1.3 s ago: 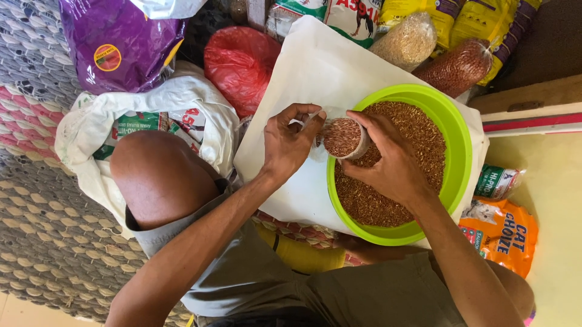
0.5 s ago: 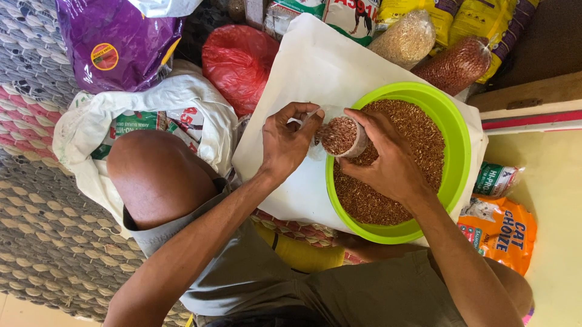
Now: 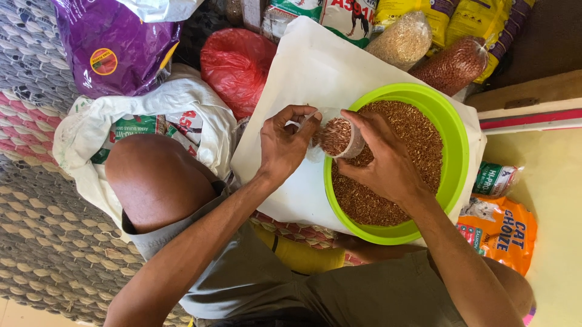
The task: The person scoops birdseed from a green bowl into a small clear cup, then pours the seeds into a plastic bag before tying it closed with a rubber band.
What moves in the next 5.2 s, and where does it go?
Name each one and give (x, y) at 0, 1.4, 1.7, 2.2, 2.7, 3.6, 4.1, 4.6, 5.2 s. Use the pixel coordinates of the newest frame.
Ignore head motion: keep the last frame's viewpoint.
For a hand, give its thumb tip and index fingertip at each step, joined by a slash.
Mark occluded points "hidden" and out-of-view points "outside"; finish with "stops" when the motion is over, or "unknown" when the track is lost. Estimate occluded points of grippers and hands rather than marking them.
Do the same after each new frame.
small clear plastic cup: (341, 138) (339, 136) (338, 137) (338, 136) (337, 136) (337, 136) (338, 136) (335, 135) (355, 129)
right hand: (335, 162)/(344, 109) (334, 160)/(341, 109) (334, 159)/(340, 108) (334, 159)/(340, 109) (333, 159)/(339, 109) (336, 153)/(339, 106) (338, 149)/(335, 107) (337, 149)/(321, 117) (349, 143)/(350, 110)

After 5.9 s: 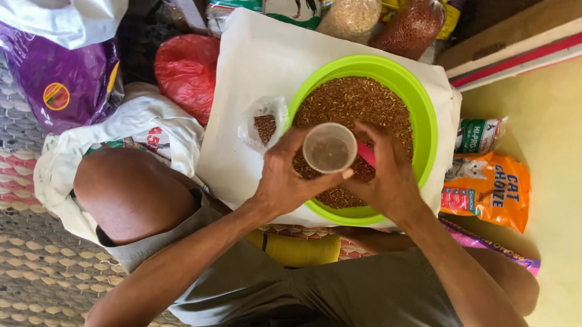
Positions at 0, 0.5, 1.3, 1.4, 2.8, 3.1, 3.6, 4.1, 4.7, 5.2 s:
pink plastic scoop: (366, 153) (374, 129) (379, 133) (374, 139) (381, 124) (374, 138) (372, 145) (361, 154) (383, 133) (370, 149)
right hand: (339, 176)/(364, 127) (390, 152)/(396, 152) (400, 161)/(400, 160) (396, 167)/(398, 163) (401, 150)/(399, 152) (396, 166)/(397, 161) (396, 172)/(406, 158) (380, 167)/(380, 166) (406, 161)/(407, 158) (396, 177)/(403, 165)

